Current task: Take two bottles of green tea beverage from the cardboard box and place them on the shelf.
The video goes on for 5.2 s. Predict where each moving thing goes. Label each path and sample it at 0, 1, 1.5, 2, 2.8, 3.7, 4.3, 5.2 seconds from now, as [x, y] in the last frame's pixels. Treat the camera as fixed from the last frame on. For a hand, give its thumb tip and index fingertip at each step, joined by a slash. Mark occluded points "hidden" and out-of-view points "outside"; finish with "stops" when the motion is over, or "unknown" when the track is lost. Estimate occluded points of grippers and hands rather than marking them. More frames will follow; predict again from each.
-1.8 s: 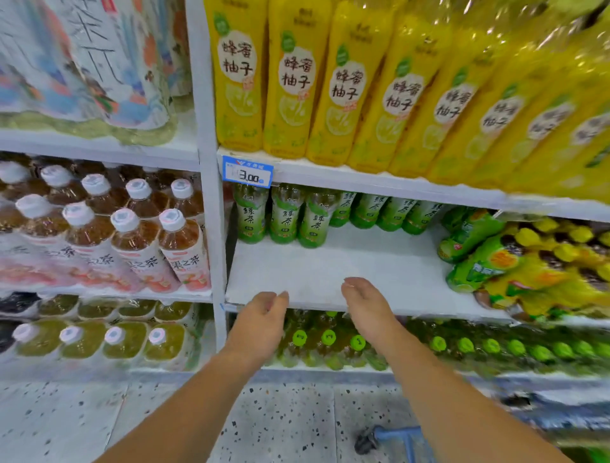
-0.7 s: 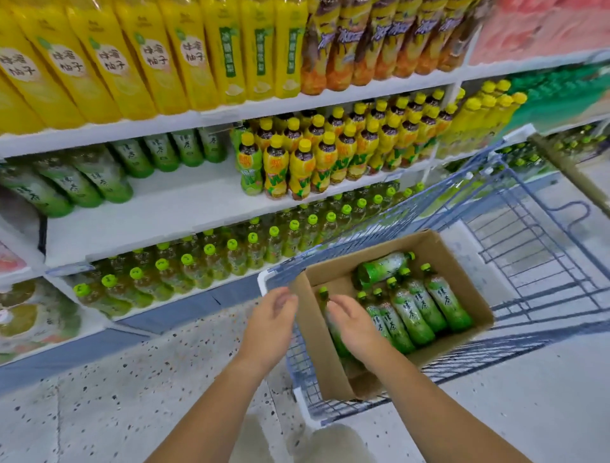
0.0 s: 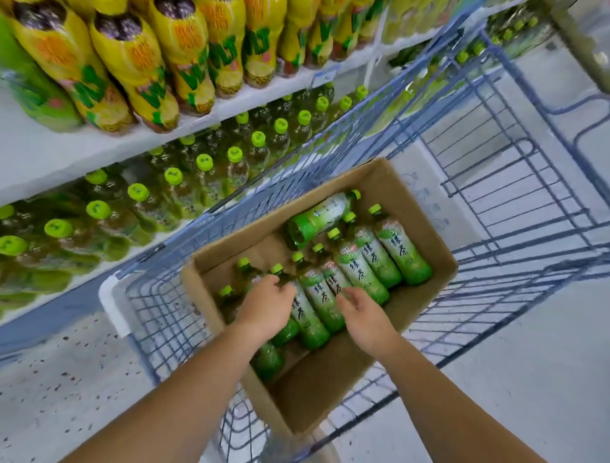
green tea bottle: [322, 218] [325, 226] [307, 259] [318, 284] outside outside outside outside
green tea bottle: [359, 269] [351, 271] [350, 275] [364, 284] [220, 352] outside outside outside
left hand: [292, 278]/[278, 273] [330, 233]/[317, 230] [323, 265]/[310, 260] [348, 295]/[324, 280] outside outside outside outside
right hand: [337, 293]/[342, 286] [351, 276]/[366, 269] [342, 277]/[344, 272] [356, 294]/[361, 284] [185, 411]/[216, 365] outside outside outside

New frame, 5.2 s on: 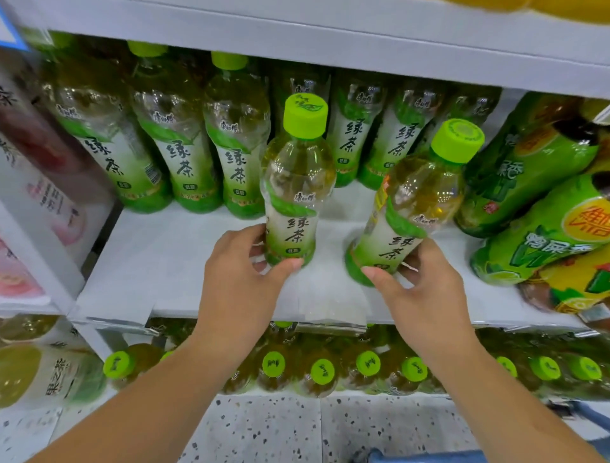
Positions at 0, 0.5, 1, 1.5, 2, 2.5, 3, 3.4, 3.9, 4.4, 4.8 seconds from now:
green tea bottle: [295, 191] [299, 156] [299, 148] [299, 146] [301, 154] [298, 162] stops
green tea bottle: [405, 210] [375, 159] [370, 152] [364, 153] [360, 160] stops
left hand: [299, 256]/[275, 223] [303, 210]/[280, 234] [305, 197]/[283, 234] [304, 194]/[289, 226] [293, 194]/[285, 224] [290, 273]/[277, 271] unknown
right hand: [363, 268]/[385, 244] [343, 210]/[361, 189] [341, 207]/[354, 185] [338, 204]/[350, 181] [339, 199]/[351, 183] [380, 270]/[386, 261] outside unknown

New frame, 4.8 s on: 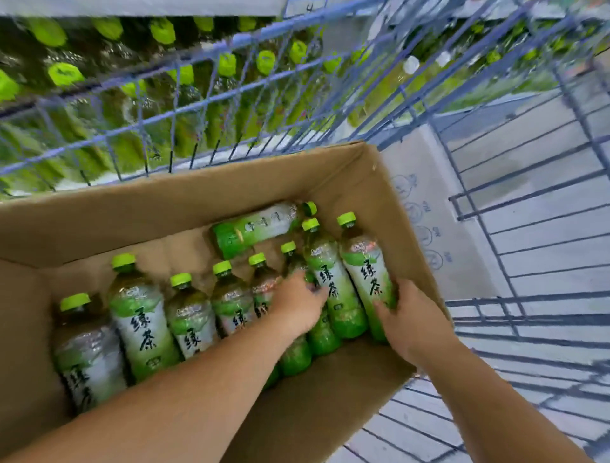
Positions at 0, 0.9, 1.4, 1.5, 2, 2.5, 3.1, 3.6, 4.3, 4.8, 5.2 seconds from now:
green tea bottle: [334, 280] [340, 277] [294, 316] [281, 324] outside hidden hidden hidden hidden hidden hidden
green tea bottle: [368, 275] [377, 275] [347, 293] [341, 296] [213, 330] hidden hidden hidden outside outside outside
left hand: [328, 285]/[313, 277] [350, 280]/[323, 276] [313, 329]/[290, 304] [301, 340]/[285, 311] [48, 461]/[108, 366] unknown
right hand: [375, 296]/[390, 291] [374, 300]/[394, 288] [341, 306]/[358, 311] [335, 306]/[353, 309] [192, 348]/[204, 338] outside unknown

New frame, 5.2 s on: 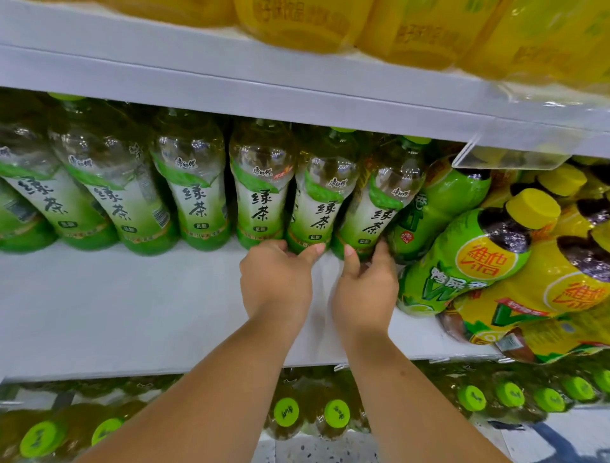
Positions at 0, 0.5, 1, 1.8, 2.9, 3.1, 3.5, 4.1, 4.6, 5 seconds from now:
green tea bottle: [380, 200] [379, 197] [379, 196] [368, 211] stops
left hand: [323, 238]/[302, 264] [311, 242]/[305, 258] [308, 242]/[305, 259] [363, 438]/[343, 404] outside outside outside outside outside outside
right hand: [348, 242]/[372, 234] [351, 239]/[375, 230] [350, 240]/[372, 232] [465, 438]/[439, 396] outside outside outside outside outside outside

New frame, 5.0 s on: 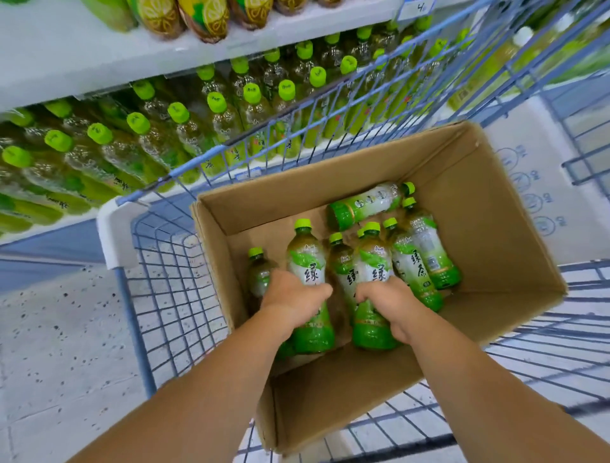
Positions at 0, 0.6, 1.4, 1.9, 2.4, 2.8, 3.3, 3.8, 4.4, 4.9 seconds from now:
green tea bottle: [309, 286] [74, 450] hidden hidden outside outside outside outside outside outside
green tea bottle: [373, 285] [301, 406] hidden hidden outside outside outside outside outside outside
left hand: [331, 287]/[307, 285] outside/[158, 378] unknown
right hand: [351, 298]/[367, 285] [286, 396]/[312, 368] unknown

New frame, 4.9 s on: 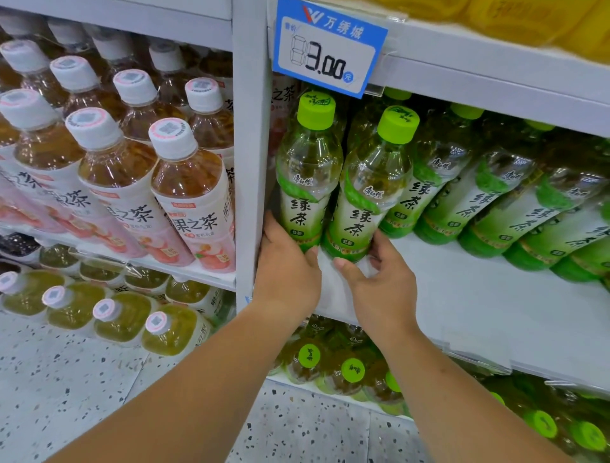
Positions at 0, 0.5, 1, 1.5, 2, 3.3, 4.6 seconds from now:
green tea bottle: [307, 174] [306, 177] [301, 187] [301, 187] [301, 187] hidden hidden
left hand: [311, 248]/[268, 210] [314, 246]/[286, 230] [287, 305]/[278, 291] unknown
right hand: [336, 257]/[363, 221] [345, 259]/[364, 229] [379, 306]/[383, 291] unknown

